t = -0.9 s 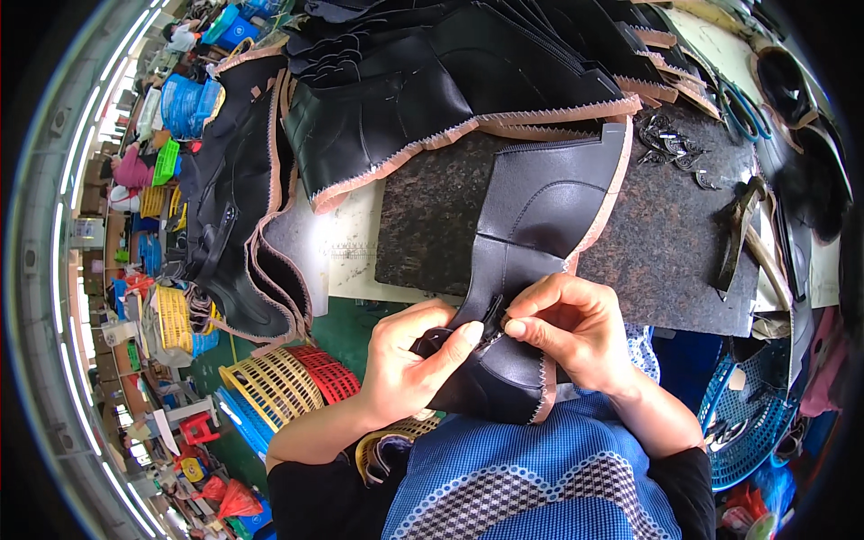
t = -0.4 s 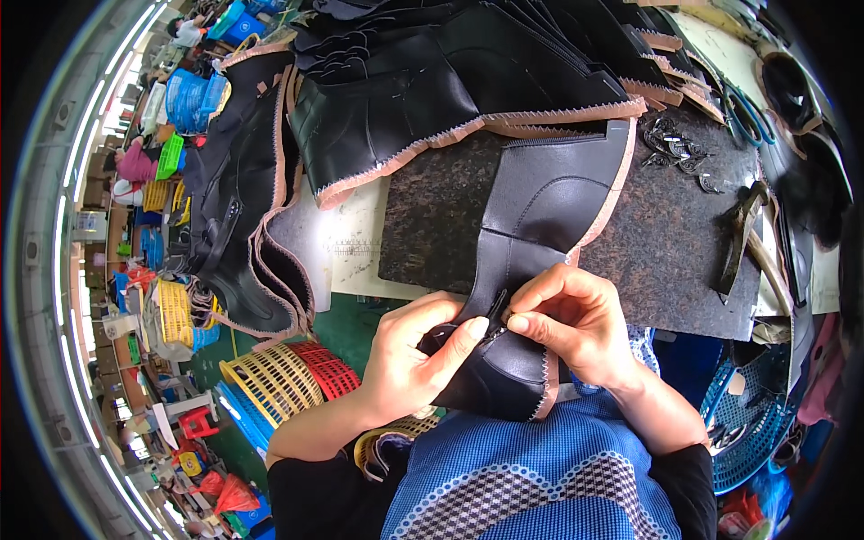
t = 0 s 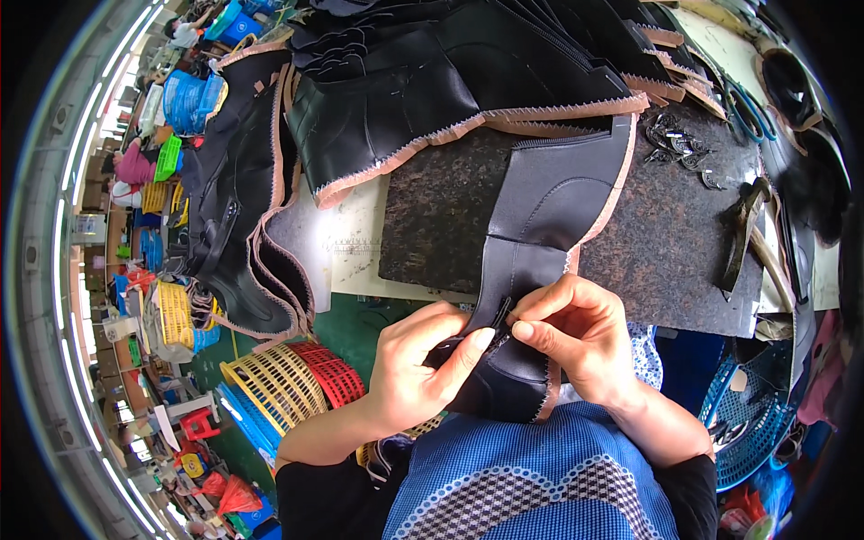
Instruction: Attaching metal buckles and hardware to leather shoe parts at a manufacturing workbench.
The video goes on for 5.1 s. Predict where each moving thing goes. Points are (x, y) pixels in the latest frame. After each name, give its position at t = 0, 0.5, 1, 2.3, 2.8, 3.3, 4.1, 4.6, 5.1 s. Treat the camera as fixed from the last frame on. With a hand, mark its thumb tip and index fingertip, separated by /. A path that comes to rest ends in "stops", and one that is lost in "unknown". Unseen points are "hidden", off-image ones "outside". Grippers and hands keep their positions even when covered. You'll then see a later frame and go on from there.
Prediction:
black leather boot upper with tan trim: (529, 263) (529, 267) (529, 273) (466, 338) (406, 395) (408, 366) (361, 330) (323, 338) (323, 275)
left hand: (489, 334)/(474, 333) (492, 343)/(480, 341) (487, 349)/(481, 341) (462, 351)/(461, 325) (453, 369)/(467, 349) (443, 368)/(443, 360) (464, 356)/(455, 344) (442, 396)/(434, 388) (257, 299)/(241, 274)
right hand: (521, 332)/(526, 323) (519, 336)/(530, 330) (514, 338)/(524, 333) (530, 340)/(497, 309) (514, 366)/(485, 339) (514, 380)/(486, 352) (511, 354)/(490, 326) (484, 385)/(442, 364) (576, 231)/(585, 82)

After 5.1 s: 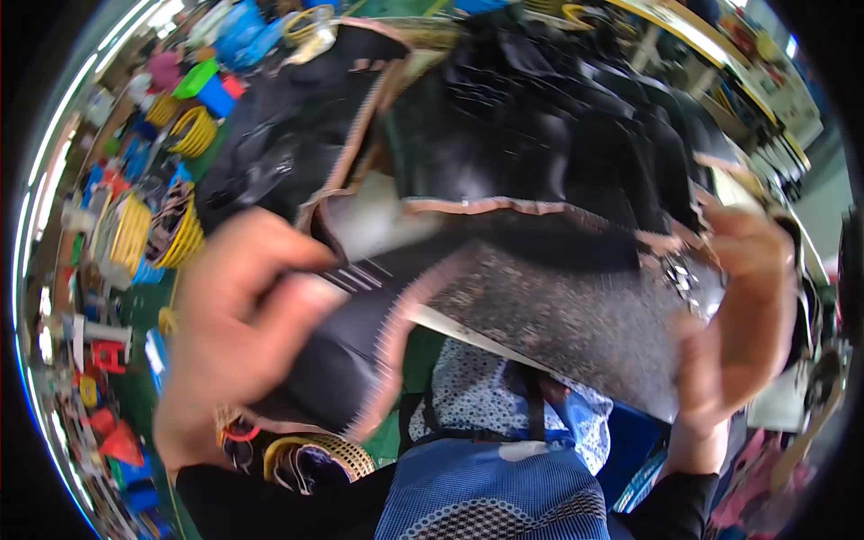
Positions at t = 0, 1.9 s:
black leather boot upper with tan trim: (385, 290) (303, 171)
left hand: (308, 290)/(297, 255) (524, 324)/(533, 337)
right hand: (667, 318)/(694, 249) (543, 378)/(557, 345)

